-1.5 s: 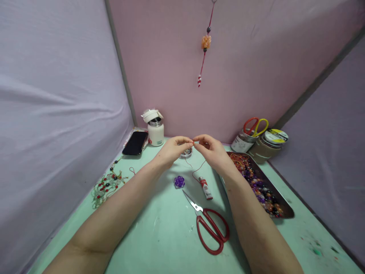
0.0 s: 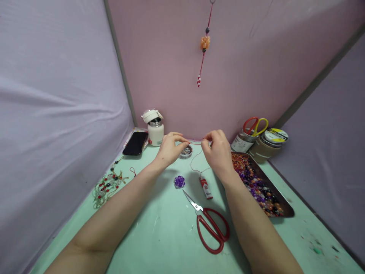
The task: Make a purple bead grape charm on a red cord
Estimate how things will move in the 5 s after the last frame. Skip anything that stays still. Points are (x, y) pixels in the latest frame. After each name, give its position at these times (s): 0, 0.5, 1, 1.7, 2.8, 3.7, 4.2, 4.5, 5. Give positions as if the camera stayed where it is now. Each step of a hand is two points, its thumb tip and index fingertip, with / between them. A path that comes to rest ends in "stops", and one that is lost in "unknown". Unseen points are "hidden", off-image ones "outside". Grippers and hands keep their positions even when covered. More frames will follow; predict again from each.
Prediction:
thin red cord: (196, 155) (199, 158) (199, 165) (199, 141) (182, 180) (181, 185) (182, 183) (182, 183) (175, 186)
left hand: (187, 142)/(189, 143) (190, 142)/(190, 145) (188, 139)/(187, 140) (164, 143)/(161, 143) (185, 155)/(187, 158) (190, 165)/(186, 166) (189, 165)/(183, 167) (190, 166)/(183, 167) (206, 203)/(203, 205)
right hand: (205, 140)/(203, 141) (206, 141)/(205, 142) (193, 143)/(192, 149) (234, 136)/(232, 141) (188, 160)/(191, 168) (190, 161)/(189, 164) (196, 156)/(194, 157) (217, 150)/(213, 153) (262, 183)/(257, 184)

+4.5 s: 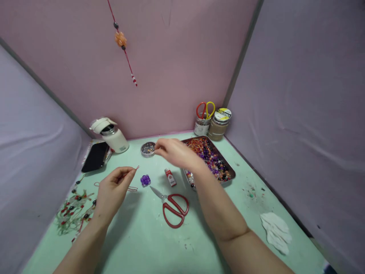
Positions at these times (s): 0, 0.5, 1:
left hand: (136, 172)/(133, 173) (160, 197)/(160, 198) (164, 194)/(165, 195)
right hand: (155, 151)/(156, 153) (207, 164)/(205, 165) (194, 154)/(189, 155)

